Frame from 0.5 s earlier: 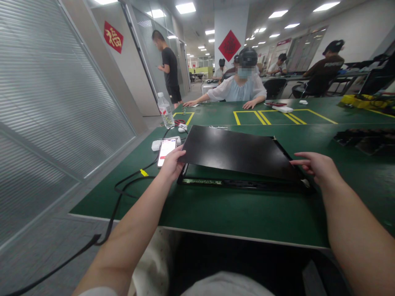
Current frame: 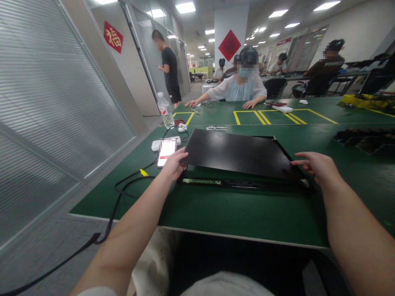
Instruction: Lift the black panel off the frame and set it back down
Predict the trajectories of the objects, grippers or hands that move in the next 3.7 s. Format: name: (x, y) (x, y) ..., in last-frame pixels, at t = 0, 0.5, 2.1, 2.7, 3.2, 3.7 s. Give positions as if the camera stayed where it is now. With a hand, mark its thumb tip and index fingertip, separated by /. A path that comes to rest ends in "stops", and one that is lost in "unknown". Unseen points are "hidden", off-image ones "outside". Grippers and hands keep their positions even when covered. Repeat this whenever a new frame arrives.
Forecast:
left hand: (189, 155)/(190, 147) (191, 157)/(193, 148) (192, 161)/(194, 150) (191, 161)/(193, 148) (191, 159)/(192, 149) (195, 163)/(193, 158)

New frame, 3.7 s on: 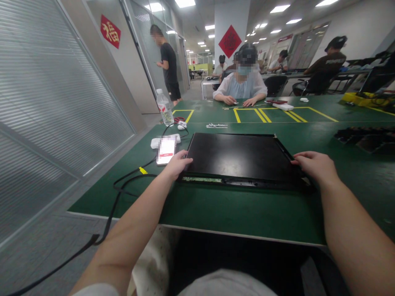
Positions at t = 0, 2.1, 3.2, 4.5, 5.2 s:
left hand: (195, 161)/(193, 156) (191, 165)/(192, 159) (193, 176)/(193, 164) (191, 174)/(193, 164) (184, 163)/(189, 152)

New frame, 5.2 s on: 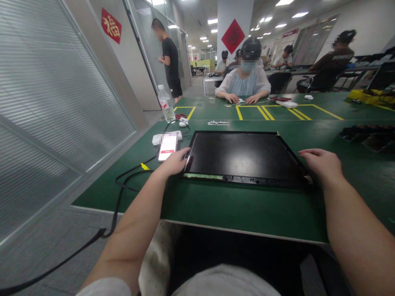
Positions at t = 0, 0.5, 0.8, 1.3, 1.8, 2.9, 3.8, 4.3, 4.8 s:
black flat panel: (243, 154) (242, 153) (243, 152) (242, 150) (242, 151) (242, 151) (240, 147) (243, 141) (246, 138)
left hand: (186, 160)/(190, 149) (185, 163)/(192, 151) (189, 159)/(191, 147) (189, 153)/(187, 144) (191, 150)/(185, 143) (197, 154)/(191, 151) (196, 150)/(191, 145) (196, 148)/(190, 141) (182, 141)/(182, 138)
right hand: (301, 155)/(299, 155) (295, 159)/(292, 158) (295, 159)/(292, 158) (295, 159)/(292, 158) (295, 159)/(291, 158) (295, 159)/(291, 158) (294, 158)/(292, 155) unknown

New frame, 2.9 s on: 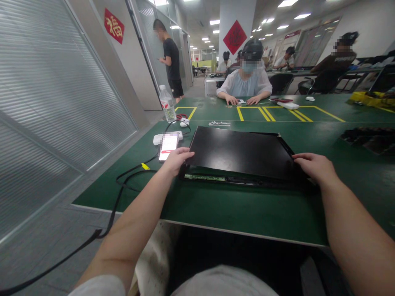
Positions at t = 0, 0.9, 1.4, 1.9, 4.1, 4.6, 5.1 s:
black flat panel: (242, 152) (240, 148) (244, 142) (247, 139) hidden hidden (333, 145)
left hand: (197, 154)/(192, 151) (197, 150)/(192, 146) (196, 149)/(191, 142) (183, 142)/(183, 138) (193, 160)/(192, 154) (197, 154)/(192, 152) (198, 160)/(192, 152)

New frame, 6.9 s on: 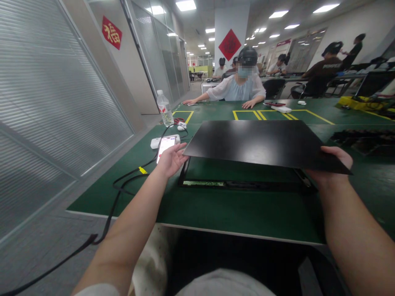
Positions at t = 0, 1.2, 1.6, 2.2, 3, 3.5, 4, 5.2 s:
black flat panel: (260, 143) (231, 147) (234, 148) (237, 151) (237, 153) (237, 153) (237, 156) (239, 157)
left hand: (181, 145)/(185, 143) (173, 146)/(177, 139) (179, 149)/(184, 141) (185, 154)/(188, 145) (186, 155)/(188, 148) (190, 155)/(188, 151) (192, 161)/(188, 156) (194, 164)/(189, 160)
right hand: (320, 148)/(317, 140) (296, 150)/(294, 145) (300, 149)/(293, 149) (302, 148)/(292, 151) (298, 149)/(291, 152) (294, 150)/(289, 153) stops

